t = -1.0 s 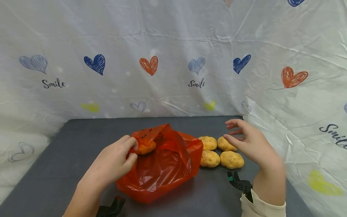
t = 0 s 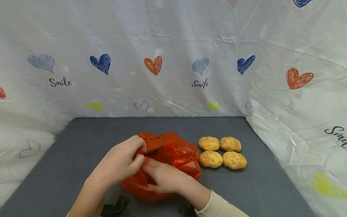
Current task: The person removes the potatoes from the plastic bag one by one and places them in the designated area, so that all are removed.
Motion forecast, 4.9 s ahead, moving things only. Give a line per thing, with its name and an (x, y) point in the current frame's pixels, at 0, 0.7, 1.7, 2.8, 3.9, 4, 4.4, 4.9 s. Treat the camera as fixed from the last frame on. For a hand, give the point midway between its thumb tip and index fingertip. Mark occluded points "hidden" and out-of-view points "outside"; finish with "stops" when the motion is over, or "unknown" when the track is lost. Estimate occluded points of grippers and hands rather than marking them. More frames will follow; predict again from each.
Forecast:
yellow potato with dark spots: (150, 144) (150, 144) (149, 146) (156, 159) (204, 165) (211, 162) (222, 166) (216, 178)
left hand: (140, 155) (142, 155) (137, 156) (135, 153) stops
right hand: (139, 174) (141, 183) (151, 158) (156, 158) (205, 162) (211, 160) (223, 166) (216, 175)

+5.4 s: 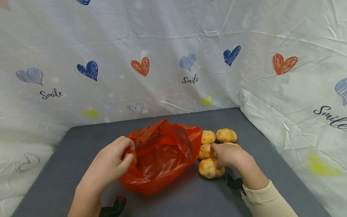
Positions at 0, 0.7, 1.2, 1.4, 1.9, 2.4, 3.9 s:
red plastic bag: (160, 157) (154, 157) (146, 160) (144, 158) (150, 153) (153, 153) (152, 160)
left hand: (128, 153) (122, 154) (121, 156) (120, 156) (121, 157) (123, 157) (124, 154)
right hand: (214, 161) (201, 143) (150, 158) (142, 157) (135, 174) (137, 164) (153, 161)

